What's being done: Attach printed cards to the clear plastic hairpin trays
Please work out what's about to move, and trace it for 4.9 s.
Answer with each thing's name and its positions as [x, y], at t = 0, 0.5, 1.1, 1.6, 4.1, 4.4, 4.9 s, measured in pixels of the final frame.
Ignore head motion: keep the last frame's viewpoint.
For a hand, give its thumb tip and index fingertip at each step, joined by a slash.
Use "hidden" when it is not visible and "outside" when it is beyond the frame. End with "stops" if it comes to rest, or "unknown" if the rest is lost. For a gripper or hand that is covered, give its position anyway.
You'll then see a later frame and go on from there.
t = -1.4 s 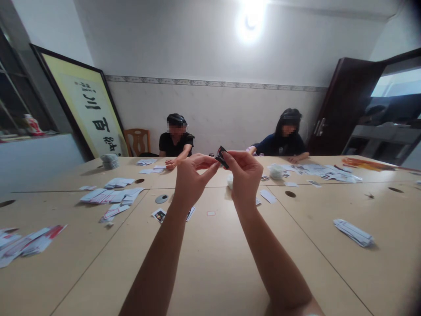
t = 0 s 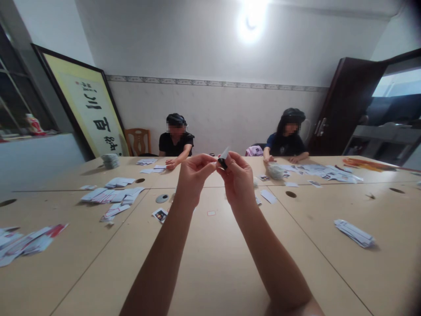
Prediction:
black printed card: [224, 159] [226, 157] [228, 157] [228, 157] [237, 155] [235, 140] [224, 142]
clear plastic hairpin tray: hidden hidden hidden hidden [230, 164] [215, 155] [203, 153]
left hand: [221, 164]/[218, 162] [220, 164]/[220, 161] [221, 163]/[222, 162] [217, 162]/[217, 163] [94, 151]/[76, 142] [203, 166]/[195, 153] [202, 157]/[199, 157]
right hand: [225, 154]/[227, 154] [220, 157]/[225, 156] [222, 157]/[226, 157] [225, 155]/[228, 157] [230, 164]/[236, 152] [227, 154]/[236, 139] [217, 160]/[226, 138]

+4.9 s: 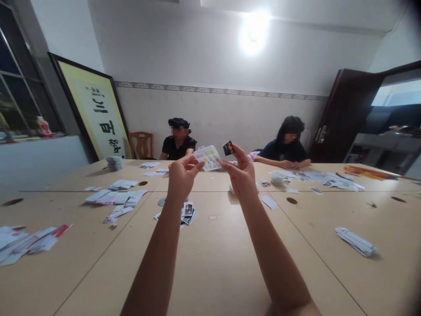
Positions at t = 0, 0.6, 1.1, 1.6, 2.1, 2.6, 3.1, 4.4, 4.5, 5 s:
black printed card: [228, 148] [234, 151] [231, 149] [227, 146] [240, 155] [228, 168] [230, 171] [239, 175] stops
clear plastic hairpin tray: [208, 158] [214, 158] [222, 163] [220, 168] [215, 173] [219, 173] [224, 175] [234, 181] stops
left hand: [207, 162]/[204, 161] [213, 165]/[207, 160] [226, 170]/[223, 170] [220, 164]/[211, 158] [220, 170]/[209, 164] [230, 172]/[217, 162] [229, 169]/[222, 163] [231, 171]/[231, 166] stops
right hand: [222, 165]/[230, 144] [227, 161]/[237, 147] [228, 158]/[233, 146] [229, 161]/[230, 144] [247, 154]/[243, 149] [224, 166]/[229, 167] [229, 166]/[230, 169] [239, 170]/[239, 173] stops

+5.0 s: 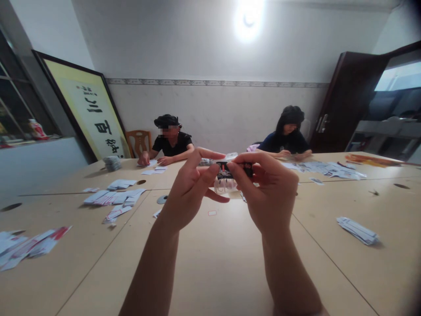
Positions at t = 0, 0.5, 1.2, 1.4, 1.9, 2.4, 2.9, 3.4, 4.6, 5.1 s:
left hand: [222, 166]/[224, 162] [220, 162]/[221, 163] [222, 165]/[222, 162] [222, 164]/[223, 162] [221, 161]/[221, 164] [220, 161]/[222, 164] [220, 161]/[222, 164] [223, 163]/[224, 163] [215, 159]/[217, 161] [208, 158]/[212, 160]

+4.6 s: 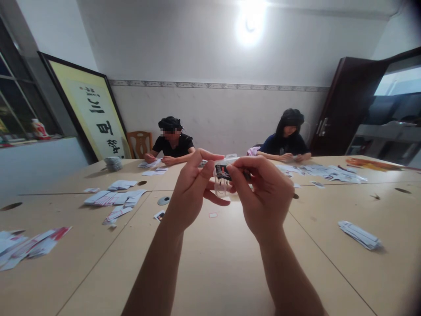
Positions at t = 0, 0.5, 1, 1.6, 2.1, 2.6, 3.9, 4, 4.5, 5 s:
left hand: [219, 161]/[221, 163] [212, 160]/[216, 162] [226, 170]/[227, 168] [225, 168]/[229, 168] [226, 168]/[229, 168] [224, 167]/[225, 169] [227, 167]/[226, 169] stops
right hand: [233, 170]/[232, 172] [240, 171]/[242, 173] [238, 172]/[238, 173] stops

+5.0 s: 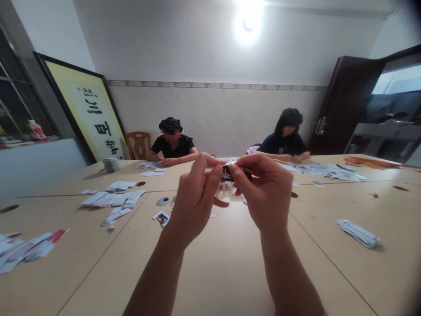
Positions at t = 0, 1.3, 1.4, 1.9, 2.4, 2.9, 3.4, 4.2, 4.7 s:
black printed card: [234, 174] [229, 168] [228, 168] [230, 169] [229, 169] [226, 169] [225, 170] [230, 170] [232, 171]
clear plastic hairpin tray: [228, 181] [224, 176] [223, 175] [224, 176] [224, 175] [221, 175] [220, 176] [224, 177] [226, 178]
left hand: [226, 169]/[225, 171] [221, 163]/[220, 166] [219, 161]/[217, 165] [220, 164]/[219, 166] [221, 163]/[219, 166] [221, 159]/[216, 163] [219, 161]/[216, 163] [222, 162]/[220, 167] [224, 164]/[222, 167]

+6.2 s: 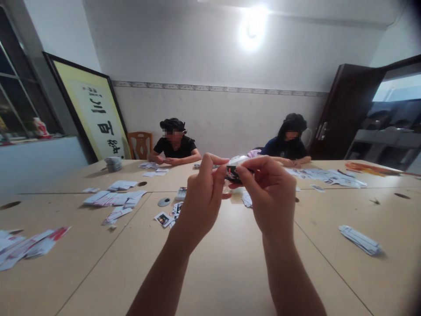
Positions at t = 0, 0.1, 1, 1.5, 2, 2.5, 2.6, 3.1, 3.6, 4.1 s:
black printed card: [237, 175] [238, 175] [239, 175] [238, 174] [240, 174] [240, 174] [239, 174] [234, 174] [235, 174] [226, 166]
clear plastic hairpin tray: [234, 173] [234, 173] [233, 180] [233, 180] [234, 181] [234, 180] [234, 180] [229, 177] [231, 178] [223, 174]
left hand: [230, 167]/[229, 167] [231, 167]/[229, 167] [234, 171]/[230, 171] [233, 169]/[228, 173] [235, 171]/[231, 172] [238, 172]/[229, 172] [238, 172]/[228, 171] [234, 167]/[223, 174] [237, 168]/[226, 172] [223, 160]/[214, 164]
right hand: [238, 169]/[241, 173] [238, 170]/[241, 173] [236, 167]/[242, 171] [234, 167]/[241, 172] [237, 167]/[242, 172] [238, 169]/[241, 173] [238, 168]/[241, 173] [230, 167]/[235, 173] [232, 167]/[249, 169] [233, 167]/[245, 171]

